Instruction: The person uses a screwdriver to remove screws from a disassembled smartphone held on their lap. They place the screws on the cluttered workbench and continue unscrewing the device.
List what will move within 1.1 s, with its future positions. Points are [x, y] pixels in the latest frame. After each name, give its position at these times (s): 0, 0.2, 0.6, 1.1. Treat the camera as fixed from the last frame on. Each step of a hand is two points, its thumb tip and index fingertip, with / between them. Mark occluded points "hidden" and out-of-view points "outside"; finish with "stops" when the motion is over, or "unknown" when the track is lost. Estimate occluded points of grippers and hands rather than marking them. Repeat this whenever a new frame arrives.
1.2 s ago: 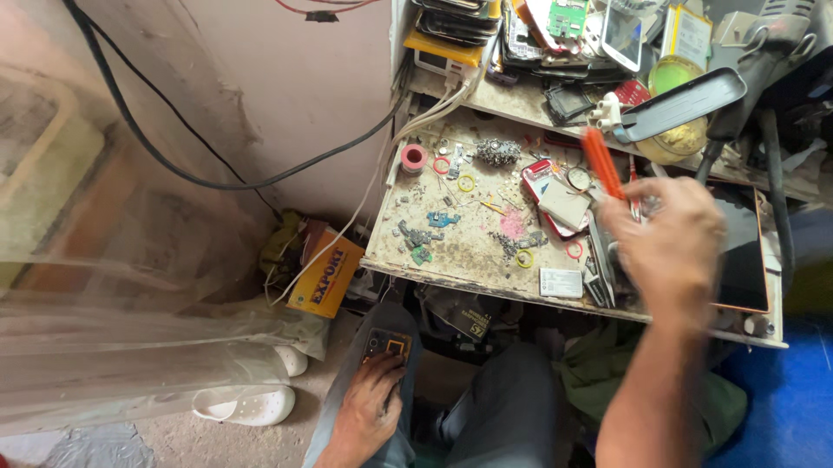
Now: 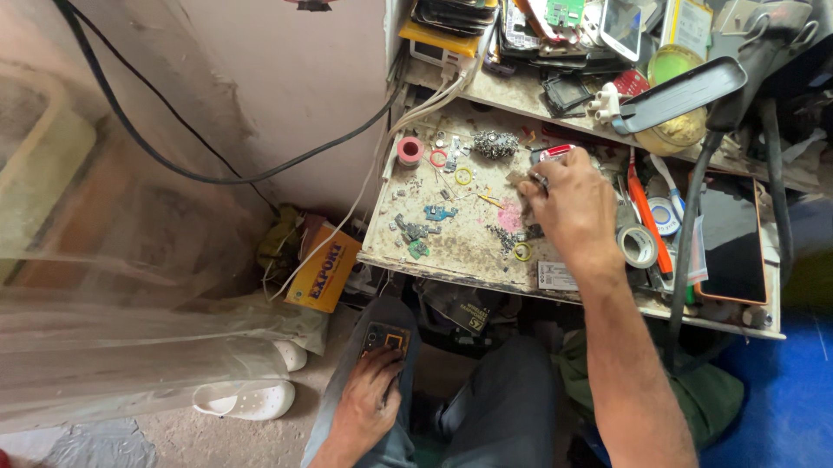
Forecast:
red phone housing with metal plates: [560, 166] [566, 165] [571, 184] [571, 184]
small metal screwdriver: [540, 182] [555, 180] [589, 226] [579, 247]
right hand: [522, 188]/[537, 172] [538, 183]/[550, 174] [566, 227]/[582, 225] [574, 255]/[587, 251]

